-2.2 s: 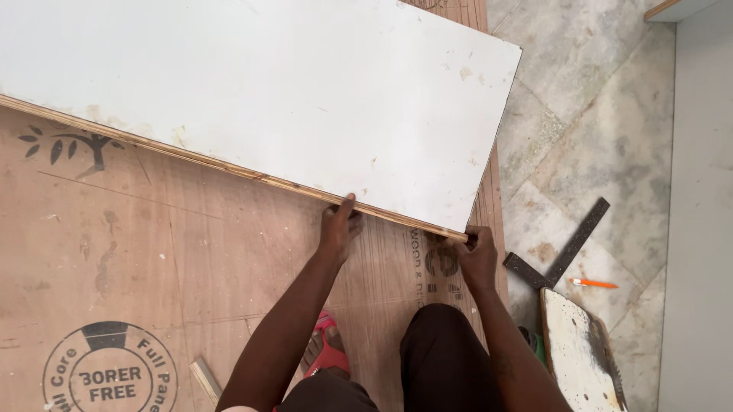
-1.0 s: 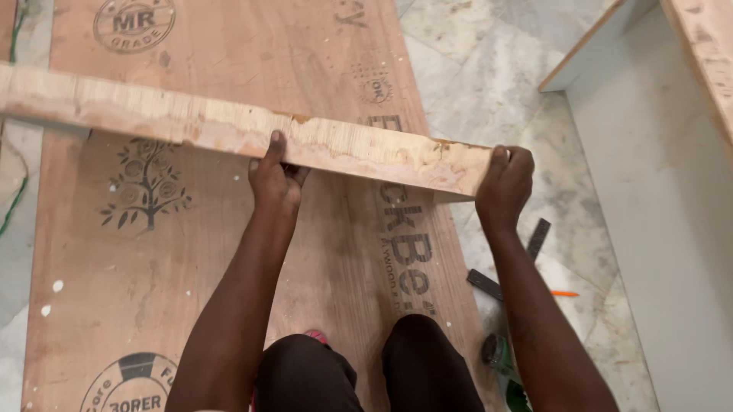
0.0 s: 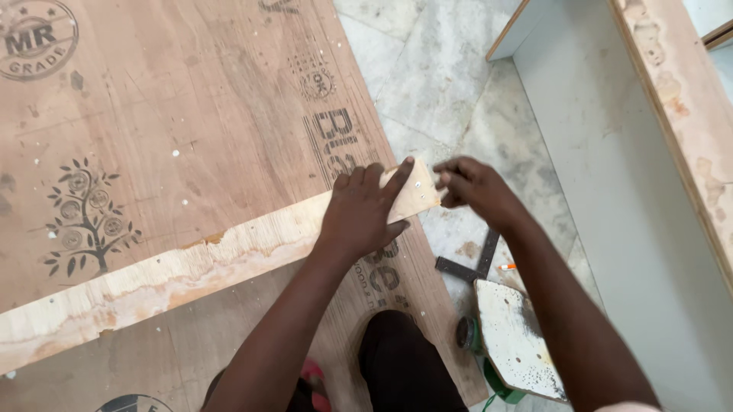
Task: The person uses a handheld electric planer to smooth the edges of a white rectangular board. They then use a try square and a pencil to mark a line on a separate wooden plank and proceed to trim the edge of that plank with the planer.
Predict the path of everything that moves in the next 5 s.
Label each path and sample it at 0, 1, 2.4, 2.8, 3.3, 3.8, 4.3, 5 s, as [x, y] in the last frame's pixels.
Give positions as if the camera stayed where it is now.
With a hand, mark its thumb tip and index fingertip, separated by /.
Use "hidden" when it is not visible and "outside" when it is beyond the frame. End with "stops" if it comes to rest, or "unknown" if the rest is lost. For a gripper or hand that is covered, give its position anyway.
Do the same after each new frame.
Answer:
white board with plywood edge strip: [206, 272] [277, 241] [219, 292] [227, 281] [241, 273] [244, 278] [291, 268] [332, 315]
black metal try square: [488, 252] [488, 252] [394, 156] [389, 149] [387, 145] [388, 134] [382, 129] [371, 129]
green power cutter with white base plate: [510, 341] [510, 341] [510, 341] [510, 341] [510, 341] [510, 341] [491, 344] [487, 309]
left hand: [407, 226]/[410, 159] [409, 218]/[406, 150] [439, 275]/[440, 203] [419, 264]/[443, 195] [424, 252]/[443, 192] [416, 262]/[436, 198] [405, 266]/[428, 202] [399, 263]/[424, 200]
right hand: [444, 173]/[438, 171] [459, 272]/[450, 273] [428, 237]/[398, 244] [430, 226]/[404, 232] [435, 222]/[408, 226] [505, 317]/[490, 313] [504, 393]/[492, 383] [488, 346]/[479, 347]

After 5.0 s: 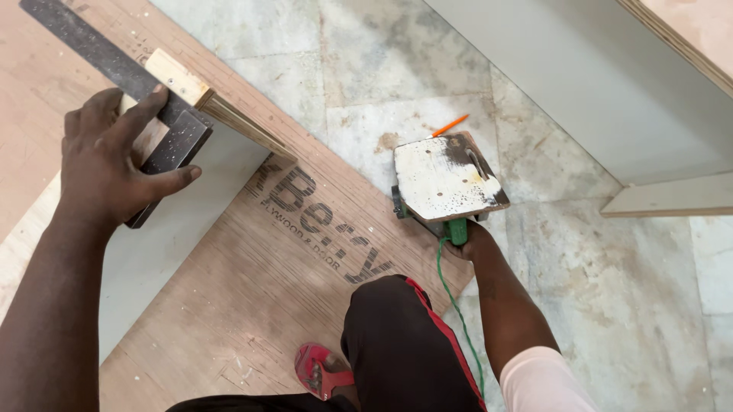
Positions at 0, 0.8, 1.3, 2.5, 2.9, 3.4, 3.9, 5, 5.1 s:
white board with plywood edge strip: [126, 257] [2, 294] [16, 269] [21, 301] outside outside outside [33, 256] [34, 264]
black metal try square: [120, 69] [171, 57] [224, 51] [181, 82] [180, 86] [184, 83] [190, 77] [183, 80] [185, 81]
green power cutter with white base plate: [449, 183] [454, 172] [338, 173] [273, 2] [314, 49] [353, 88] [350, 103] [430, 72] [436, 78]
left hand: [193, 178]/[157, 101] [219, 163]/[186, 84] [224, 158]/[201, 76] [239, 176]/[200, 99] [225, 181]/[192, 102] [230, 177]/[191, 97] [238, 176]/[190, 95] [232, 172]/[200, 88] [231, 173]/[199, 87]
right hand: [456, 216]/[449, 221] [488, 173]/[486, 172] [417, 133]/[423, 126] outside [341, 7]/[347, 13] [368, 29]/[374, 35] [374, 50]/[376, 56] [501, 87]/[489, 87] [494, 104]/[484, 101]

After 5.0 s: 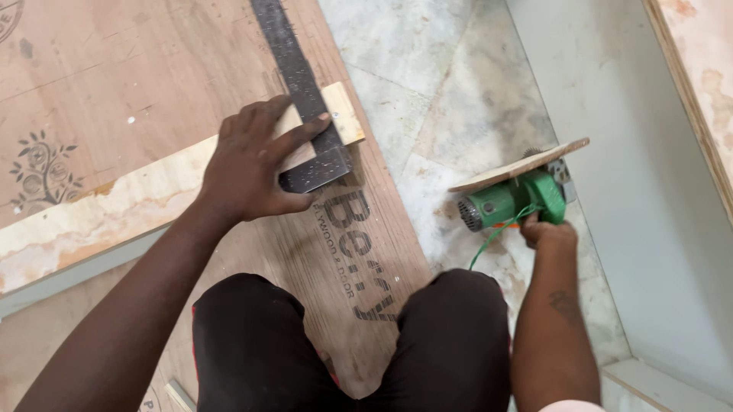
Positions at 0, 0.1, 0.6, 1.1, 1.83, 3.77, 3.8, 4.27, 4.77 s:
white board with plywood edge strip: [114, 212] [112, 220] [105, 211] [149, 182] [199, 190] hidden hidden hidden hidden
black metal try square: [301, 86] [304, 87] [296, 85] [299, 76] [340, 92] hidden hidden hidden hidden
green power cutter with white base plate: [518, 189] [520, 198] [452, 159] [469, 157] stops
green power cord: [483, 246] [483, 246] [483, 246] [483, 246] [509, 297] [280, 275] [278, 275] [291, 276] [355, 214]
left hand: [309, 200]/[324, 122] [307, 200]/[323, 121] [300, 198]/[316, 116] [300, 189]/[314, 101] [329, 204]/[357, 121] unknown
right hand: [561, 211]/[551, 204] [547, 221]/[539, 214] [448, 197]/[440, 194] [476, 312]/[475, 318] [523, 349]/[520, 350] outside/[337, 409] outside/[327, 407] [241, 355]/[246, 336] [340, 315]/[344, 313]

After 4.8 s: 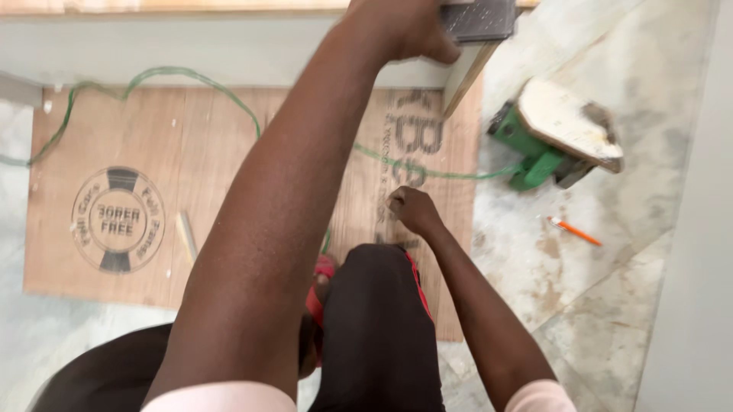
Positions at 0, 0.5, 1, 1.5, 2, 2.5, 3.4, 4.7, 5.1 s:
green power cutter with white base plate: [558, 135] [558, 135] [558, 135] [558, 135] [558, 135] [621, 102] outside [627, 132] [605, 120]
right hand: [389, 202]/[393, 202] outside outside outside [563, 177]/[550, 174] [566, 142]/[563, 137] outside [627, 167]/[629, 155] [577, 136]/[576, 128]

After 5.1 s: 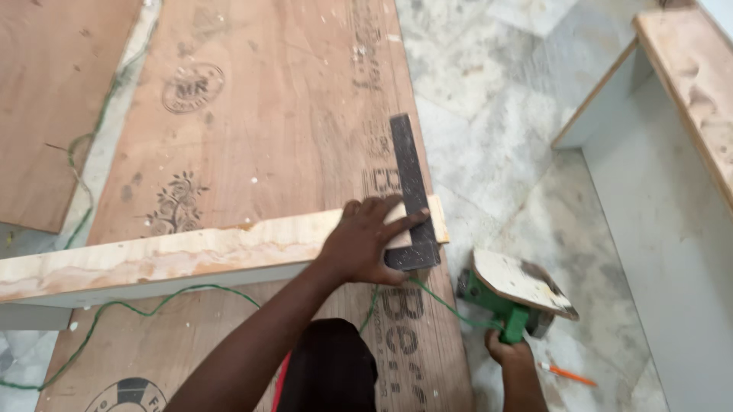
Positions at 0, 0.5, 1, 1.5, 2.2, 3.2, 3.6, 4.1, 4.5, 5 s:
white board with plywood edge strip: [206, 254] [265, 229] [265, 226] [246, 243] [190, 266] [183, 290] [179, 285] [180, 289] [185, 286] [196, 281]
black metal try square: [413, 191] [421, 179] [422, 179] [422, 190] [412, 196] [401, 213] [408, 216] [414, 212] stops
green power cutter with white base plate: [515, 295] [509, 275] [514, 277] [510, 284] [501, 283] stops
left hand: [406, 284]/[421, 213] [399, 275]/[430, 206] [402, 275]/[432, 206] [404, 285]/[431, 213] [396, 296]/[426, 222] [379, 321]/[403, 225] [386, 320]/[410, 231] [394, 312]/[418, 230] stops
right hand: [506, 310]/[502, 304] [499, 306]/[489, 309] [504, 308]/[494, 317] [504, 314]/[492, 318] [424, 253]/[413, 256] [400, 270]/[391, 260] [406, 272]/[395, 267] [414, 272]/[405, 275] [412, 273]/[401, 273] [411, 271]/[400, 266]

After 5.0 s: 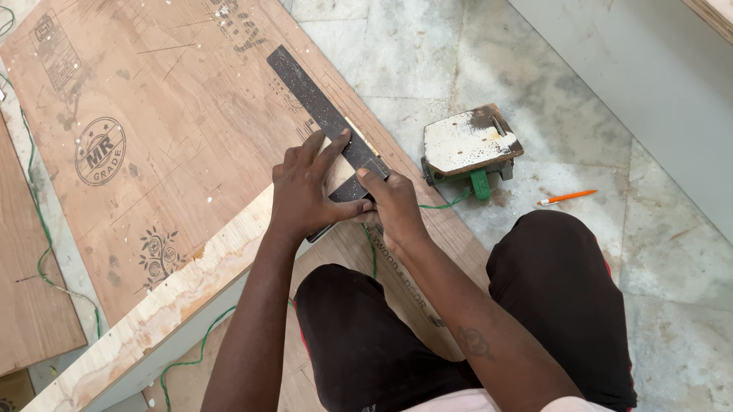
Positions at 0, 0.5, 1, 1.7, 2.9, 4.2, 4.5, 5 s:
white board with plywood edge strip: [189, 288] [197, 276] [202, 273] [205, 277] [224, 228] [209, 279] stops
black metal try square: [332, 122] [334, 121] [335, 121] [336, 122] [333, 106] [344, 111] stops
orange pencil: [569, 196] [569, 196] [569, 196] [569, 196] [580, 190] [394, 90] stops
left hand: [370, 215]/[345, 135] [367, 215]/[346, 135] [368, 214]/[347, 134] [368, 211]/[346, 131] [364, 193]/[345, 120] [383, 202]/[363, 129] stops
right hand: [363, 171]/[356, 176] [363, 173]/[357, 179] [365, 171]/[358, 174] [361, 168]/[357, 173] [577, 196]/[576, 192] [383, 96]/[382, 94] stops

